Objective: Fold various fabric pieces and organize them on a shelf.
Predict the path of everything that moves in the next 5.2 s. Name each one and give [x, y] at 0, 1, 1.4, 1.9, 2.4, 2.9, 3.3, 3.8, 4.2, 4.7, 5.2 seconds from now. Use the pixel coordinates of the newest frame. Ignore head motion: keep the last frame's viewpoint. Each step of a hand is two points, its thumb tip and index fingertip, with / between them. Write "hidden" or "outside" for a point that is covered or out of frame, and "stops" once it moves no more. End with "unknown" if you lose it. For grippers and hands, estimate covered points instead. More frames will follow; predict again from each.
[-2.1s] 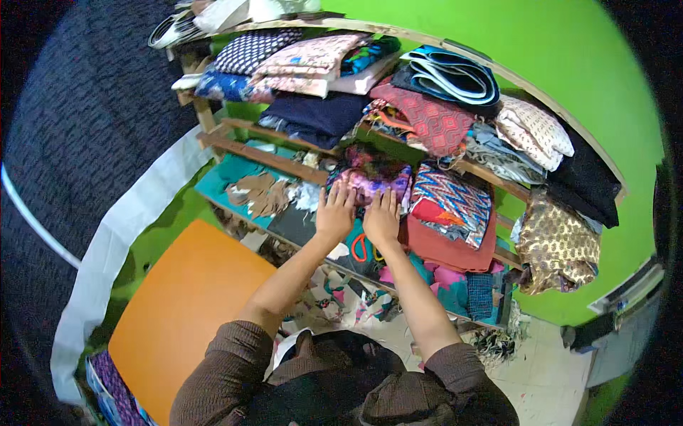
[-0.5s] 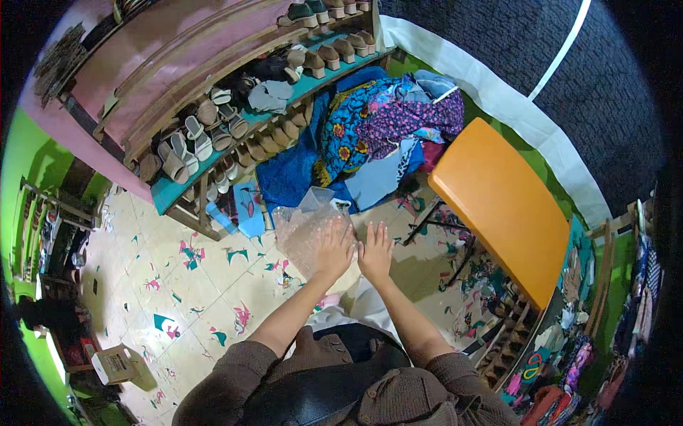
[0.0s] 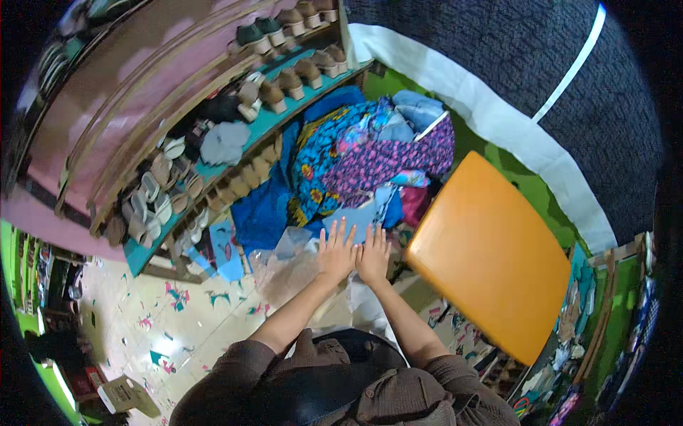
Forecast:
navy fabric with pink flowers: [386, 162] [431, 153] [435, 156] [434, 152] [435, 152] [491, 171] [482, 248] [493, 252] [498, 253] [493, 270] [480, 280]
light blue denim cloth: [416, 110] [416, 110] [413, 110] [391, 113] [387, 109] [388, 120] stops
left hand: [356, 246]/[354, 225] [409, 141]/[406, 126] [415, 131]/[428, 123] [371, 132]/[382, 122] [393, 134]/[387, 105] [435, 171]/[443, 139] [453, 235]/[468, 214] [482, 243]/[492, 225] [484, 260]/[495, 245] [458, 260]/[467, 250] [456, 315]/[459, 310]
right hand: [360, 245]/[372, 225] [419, 152]/[421, 153] [408, 169]/[412, 168] [410, 160]/[420, 155] [420, 167]/[430, 162] [539, 183]/[551, 177] [522, 284]/[521, 287] [513, 288]/[523, 276] [512, 282]/[513, 277] [527, 305]/[530, 299] [499, 336]/[502, 327]

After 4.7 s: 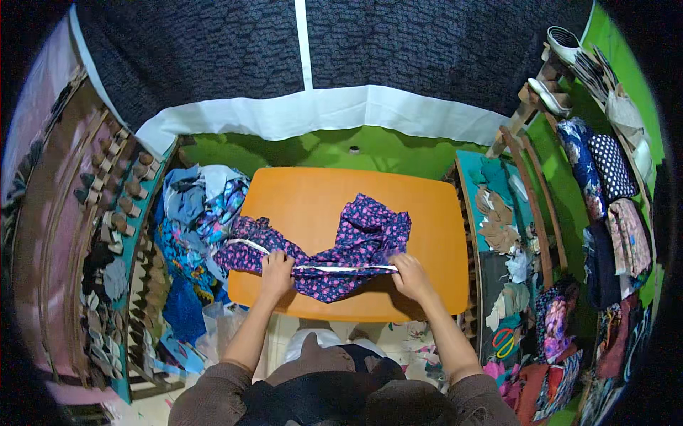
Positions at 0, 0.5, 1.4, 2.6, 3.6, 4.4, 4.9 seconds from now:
navy fabric with pink flowers: [333, 261] [331, 278] [324, 273] [330, 275] [281, 350] [319, 380] [362, 301]
left hand: [291, 274]/[291, 261] [317, 322]/[316, 316] [367, 256]/[362, 262] [358, 283]/[360, 267] [173, 315]/[170, 309] [211, 333]/[210, 331] [234, 252]/[236, 244]
right hand: [393, 271]/[392, 263] [397, 310]/[393, 300] [371, 286]/[372, 284] [427, 242]/[423, 234] [417, 324]/[414, 311] [498, 333]/[504, 316] [499, 251]/[503, 241]

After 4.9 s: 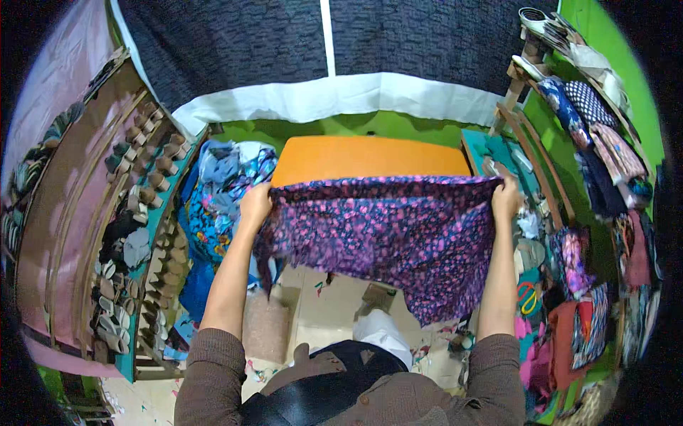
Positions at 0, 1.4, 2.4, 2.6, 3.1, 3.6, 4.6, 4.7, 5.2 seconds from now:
navy fabric with pink flowers: [386, 229] [385, 174] [362, 195] [362, 195] [362, 195] [362, 195] [395, 198] [398, 194] [391, 193]
left hand: [268, 192]/[270, 187] [293, 173]/[298, 166] [351, 195]/[353, 180] [338, 195]/[336, 181] [379, 211]/[379, 195] [391, 247]/[396, 230] [432, 263]/[433, 261] [430, 237]/[429, 236] [421, 209]/[417, 210]
right hand: [502, 184]/[504, 177] [467, 199]/[464, 189] [371, 198]/[374, 186] [372, 205]/[372, 193] [427, 221]/[431, 209] [433, 256]/[425, 239] [459, 247]/[455, 243] [458, 224]/[456, 221] [456, 230]/[456, 213]

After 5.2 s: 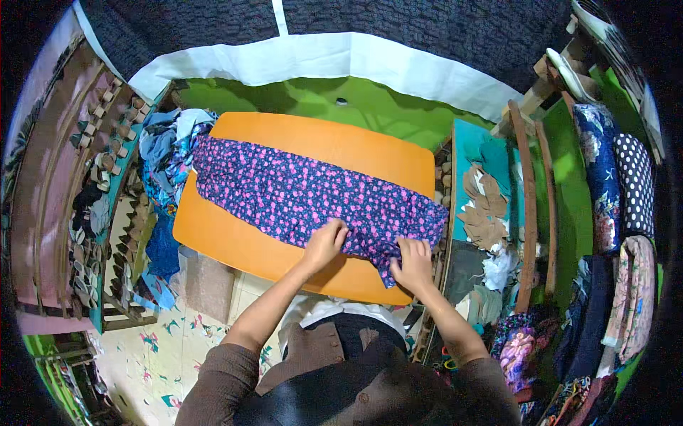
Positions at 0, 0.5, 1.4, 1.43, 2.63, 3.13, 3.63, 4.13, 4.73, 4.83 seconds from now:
navy fabric with pink flowers: [318, 200] [326, 203] [310, 201] [316, 204] [318, 207] [305, 205] [266, 188] [243, 178] [251, 174] [244, 172]
left hand: [347, 231]/[344, 229] [356, 263]/[358, 255] [356, 218]/[353, 199] [362, 230]/[361, 209] [417, 259]/[424, 244] [392, 243]/[391, 237] [278, 216]/[277, 197] [197, 175]/[188, 165] [250, 192]/[247, 174] [264, 205]/[261, 183]
right hand: [390, 264]/[397, 243] [372, 263]/[374, 243] [430, 215]/[435, 202] [418, 220]/[422, 206] [421, 217]/[434, 196] [412, 216]/[416, 209] [306, 170]/[305, 161] [212, 143]/[220, 127] [301, 200]/[309, 180] [310, 193]/[307, 170]

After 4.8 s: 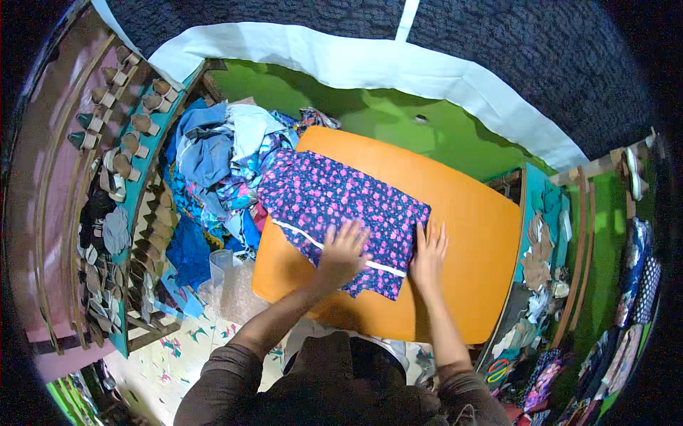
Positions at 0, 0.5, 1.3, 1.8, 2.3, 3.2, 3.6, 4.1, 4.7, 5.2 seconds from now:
navy fabric with pink flowers: [344, 213] [347, 211] [423, 238] [430, 292] [437, 255] [416, 258] [421, 257] [428, 269] [423, 263] [422, 262]
left hand: [371, 257]/[366, 230] [394, 279]/[390, 252] [393, 301]/[400, 283] [406, 333]/[395, 322] [442, 236]/[441, 214] [409, 270]/[406, 247] [418, 240]/[417, 218] [421, 252]/[424, 232] [407, 297]/[417, 277] [413, 308]/[427, 298]
right hand: [420, 247]/[422, 223] [421, 236]/[403, 226] [444, 299]/[434, 287] [453, 336]/[444, 324] [468, 218]/[475, 202] [440, 239]/[443, 219] [444, 238]/[445, 211] [451, 250]/[447, 251] [441, 274]/[450, 256] [457, 259]/[460, 252]

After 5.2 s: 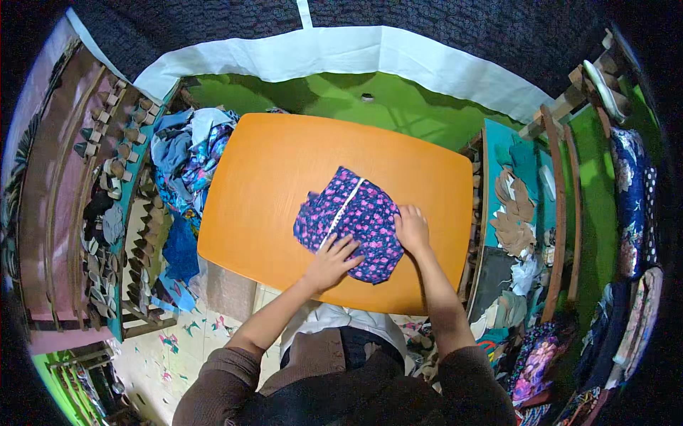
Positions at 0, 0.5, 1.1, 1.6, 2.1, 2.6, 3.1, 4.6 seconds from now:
navy fabric with pink flowers: [352, 222] [355, 225] [361, 230] [367, 229] [364, 234] [367, 238] [364, 228] [543, 351]
left hand: [347, 269]/[360, 257] [327, 241]/[315, 238] [313, 236]/[292, 220] [345, 204]/[338, 182] [337, 207]/[333, 211] [340, 230]/[338, 234] [353, 224]/[348, 212] [559, 326]/[556, 322]
right hand: [395, 217]/[400, 211] [391, 236]/[395, 231] [387, 249]/[388, 239] [415, 246]/[434, 241] [384, 266]/[394, 257] [369, 274]/[378, 266] [376, 257]/[389, 248] [539, 380]/[541, 377]

